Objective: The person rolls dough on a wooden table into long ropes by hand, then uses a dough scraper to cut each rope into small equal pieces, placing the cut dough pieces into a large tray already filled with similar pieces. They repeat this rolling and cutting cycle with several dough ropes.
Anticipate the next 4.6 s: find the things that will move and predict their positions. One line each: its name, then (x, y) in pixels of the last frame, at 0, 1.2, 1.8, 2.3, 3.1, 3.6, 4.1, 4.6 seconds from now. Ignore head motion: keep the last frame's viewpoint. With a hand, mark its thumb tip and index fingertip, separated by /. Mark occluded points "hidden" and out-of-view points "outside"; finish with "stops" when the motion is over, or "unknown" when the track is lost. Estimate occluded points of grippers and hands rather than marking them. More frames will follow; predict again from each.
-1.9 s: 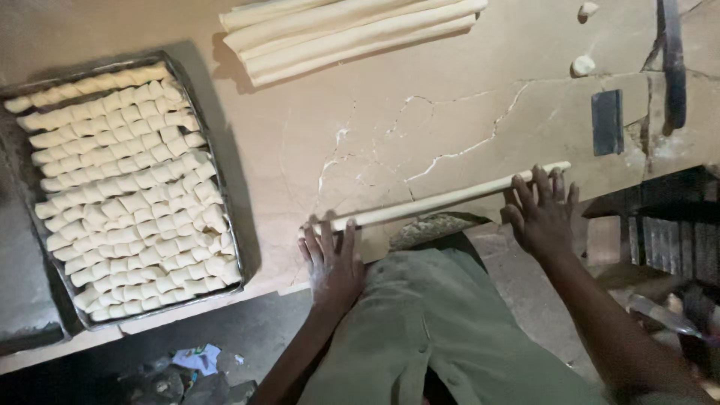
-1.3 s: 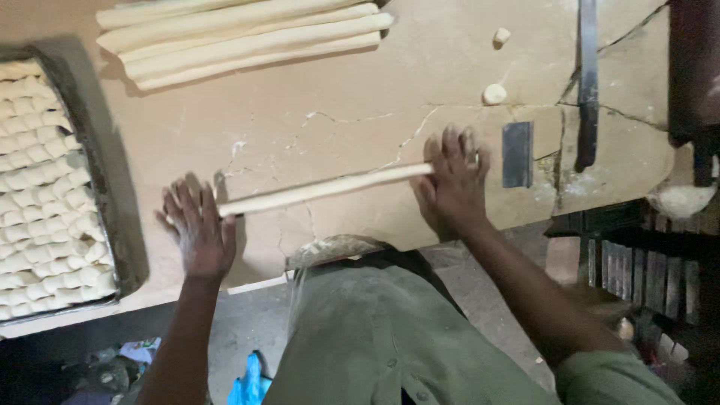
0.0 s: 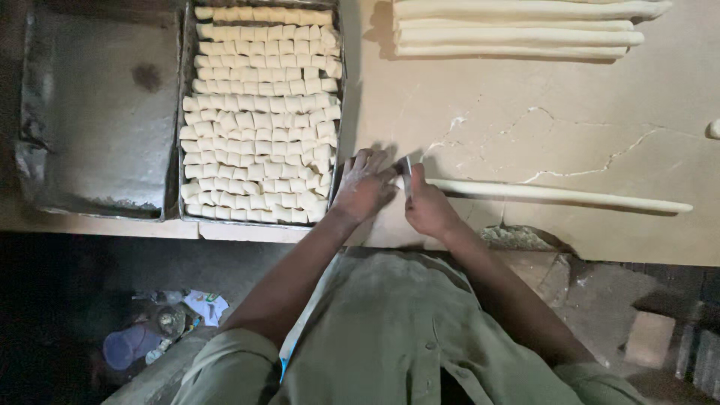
metal dough scraper: (406, 177) (501, 180) (542, 188) (588, 195) (670, 209) (687, 210) (711, 211) (711, 211)
round dough piece: hidden hidden hidden hidden hidden hidden (707, 190) (675, 159)
left hand: (394, 194)/(396, 172) (466, 205)/(470, 173) (511, 209)/(512, 185) (543, 214)/(545, 191) (606, 217)/(604, 200) (643, 227)/(639, 208) (690, 198)/(679, 191) (608, 116)/(614, 99)
right hand: (415, 201)/(423, 168) (496, 212)/(511, 176) (545, 213)/(560, 184) (584, 221)/(598, 193) (652, 225)/(670, 204) (675, 231)/(697, 211) (698, 195)/(705, 182) (703, 88)/(708, 72)

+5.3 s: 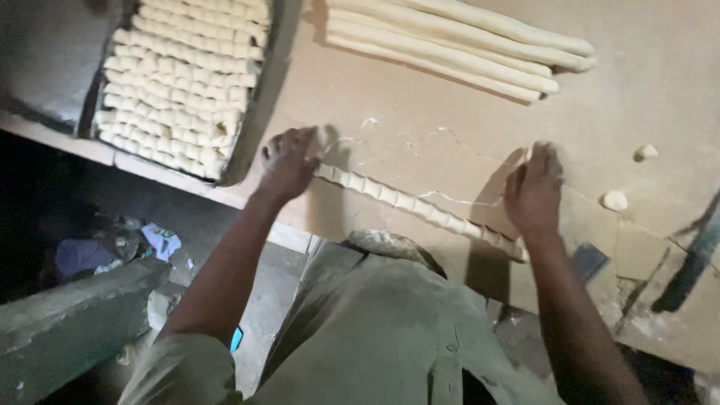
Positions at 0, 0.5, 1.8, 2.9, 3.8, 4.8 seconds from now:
metal dough scraper: (587, 262) (587, 262) (587, 262) (587, 262) (587, 262) (554, 272)
long dough rope: (416, 207) (374, 159) (479, 231) (161, 8) hidden hidden
long dough rope: (432, 68) (432, 68) (432, 68) (432, 68) (418, 128) (407, 153)
small dough nub: (646, 152) (646, 152) (646, 152) (646, 152) (646, 152) (572, 206)
round dough piece: (530, 153) (487, 155) stops
left hand: (320, 160)/(313, 130) (346, 162)/(359, 139) (361, 155)/(369, 113) (176, 31)/(177, 1) (414, 149)/(422, 116) (586, 213)/(591, 194)
right hand: (511, 172)/(538, 143) (376, 175)/(384, 154) (366, 204)/(373, 184) (194, 41)/(183, 11) (511, 196)/(518, 183) (545, 280)/(567, 278)

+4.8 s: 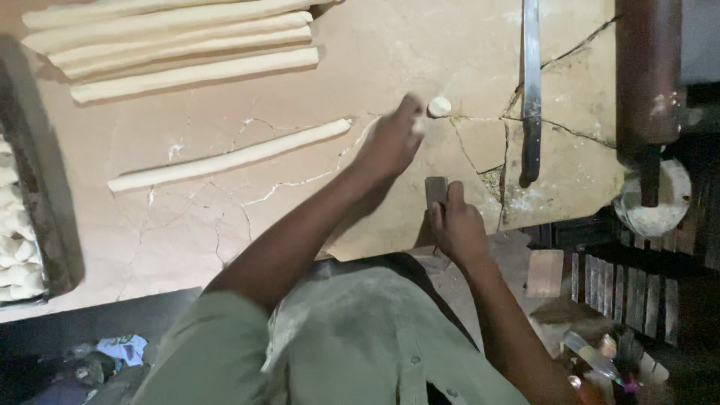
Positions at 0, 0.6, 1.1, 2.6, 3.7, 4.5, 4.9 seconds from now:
metal dough scraper: (435, 195) (389, 178) (392, 175) (430, 175) stops
long dough rope: (233, 159) (233, 159) (233, 159) (233, 159) (233, 159) (258, 193) (252, 191)
small dough nub: (417, 126) (375, 174) (370, 174) hidden hidden hidden hidden
round dough piece: (439, 107) (439, 107) (439, 107) (452, 95) hidden hidden hidden
round dough piece: (389, 126) (389, 126) (389, 126) (433, 113) hidden hidden hidden
left hand: (422, 128)/(418, 108) (374, 183)/(374, 165) (371, 182)/(368, 172) (399, 164)/(410, 139) (5, 236)/outside (309, 215)/(295, 176) (223, 204)/(215, 161)
right hand: (432, 207)/(450, 194) (396, 193)/(406, 176) (395, 186)/(404, 164) (430, 137)/(433, 104) (190, 131)/(193, 107) (354, 201)/(365, 171) (242, 170)/(241, 128)

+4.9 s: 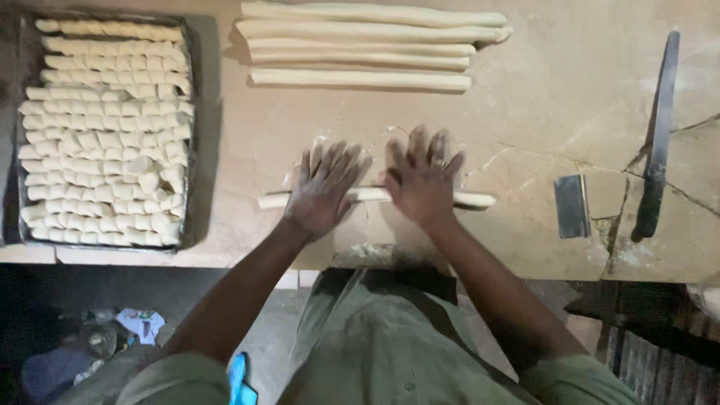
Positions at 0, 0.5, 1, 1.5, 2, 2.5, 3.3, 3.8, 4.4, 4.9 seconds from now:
metal dough scraper: (571, 206) (571, 206) (571, 206) (571, 206) (571, 206) (574, 194) (272, 190) (315, 195) (354, 198) (387, 199)
long dough rope: (377, 195) (381, 216) (386, 170) (377, 192) (380, 211) (380, 207) (364, 203) (377, 202) (384, 202) (383, 201)
left hand: (353, 201)/(361, 160) (339, 256)/(342, 220) (317, 162)/(320, 121) (302, 175)/(290, 141) (297, 226)/(278, 195) (349, 220)/(351, 189) (269, 211)/(271, 188) (301, 209)/(304, 187) (341, 214)/(342, 189) (372, 215)/(371, 191)
right hand: (381, 173)/(392, 136) (350, 250)/(357, 217) (404, 142)/(425, 113) (452, 194)/(466, 166) (461, 242)/(483, 205) (562, 197)/(582, 202) (291, 212)/(294, 182) (329, 215)/(334, 184) (368, 219)/(378, 190) (400, 219)/(410, 193)

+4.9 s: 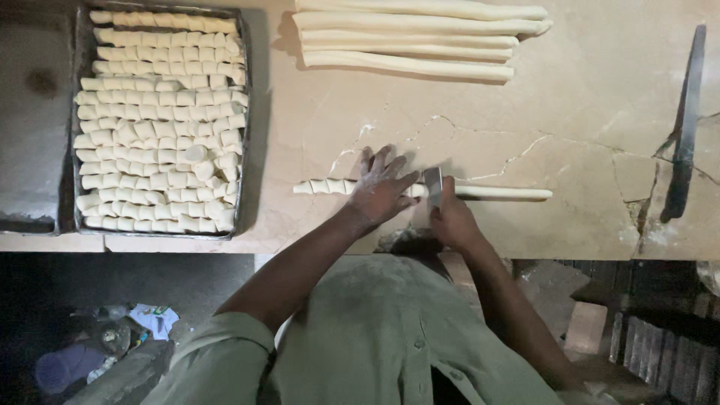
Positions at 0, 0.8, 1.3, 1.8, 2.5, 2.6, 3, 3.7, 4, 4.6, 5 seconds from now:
metal dough scraper: (433, 187) (498, 189) (532, 188) (537, 181) (579, 176) stops
long dough rope: (422, 190) (404, 190) (386, 189) (379, 187) (418, 191) (420, 192) (337, 116) (507, 196) (507, 196) (478, 191) (284, 107)
left hand: (412, 203)/(409, 181) (463, 203)/(460, 185) (494, 204)/(493, 187) (523, 201)/(528, 182) (365, 206)/(361, 174) (365, 199)/(362, 170) (276, 113)/(273, 87) (157, 87)/(151, 60) (315, 121)/(308, 86) (468, 205)/(471, 180) (287, 135)/(282, 106)
right hand: (441, 207)/(450, 182) (497, 209)/(506, 185) (531, 210)/(542, 184) (533, 204)/(552, 185) (414, 208)/(416, 178) (393, 205)/(393, 176) (323, 128)/(324, 110) (287, 144)/(293, 110) (382, 214)/(378, 191) (486, 203)/(487, 186) (300, 114)/(291, 100)

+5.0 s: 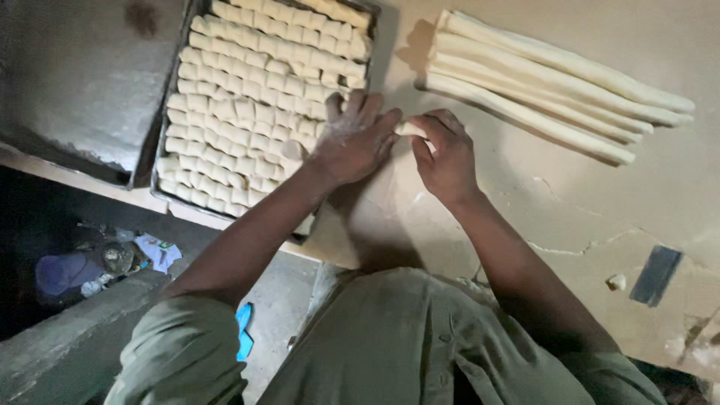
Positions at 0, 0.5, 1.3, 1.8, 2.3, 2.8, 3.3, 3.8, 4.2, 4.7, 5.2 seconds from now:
metal dough scraper: (656, 276) (656, 276) (656, 276) (656, 276) (656, 276) (656, 276) (656, 276) (656, 276) (656, 276) (656, 276) outside
long dough rope: (531, 118) (532, 118) (538, 230) (543, 235) (507, 280) (525, 234) (512, 253) (519, 262) (537, 253) (537, 252) (509, 247)
left hand: (389, 150)/(394, 119) (379, 121)/(375, 73) (584, 270)/(612, 236) (552, 216)/(568, 178) (473, 304)/(498, 274) (480, 196)/(508, 160) (435, 222)/(437, 188) (410, 249)/(403, 216) (523, 238)/(511, 200) (465, 250)/(463, 213) (440, 253)/(458, 223)
right hand: (418, 140)/(415, 124) (472, 132)/(511, 104) (628, 269)/(655, 253) (594, 200)/(633, 174) (536, 306)/(571, 290) (560, 209)/(591, 188) (576, 265)/(597, 243) (569, 299)/(598, 271) (576, 257)/(613, 236) (569, 295)/(603, 266) (706, 230)/outside

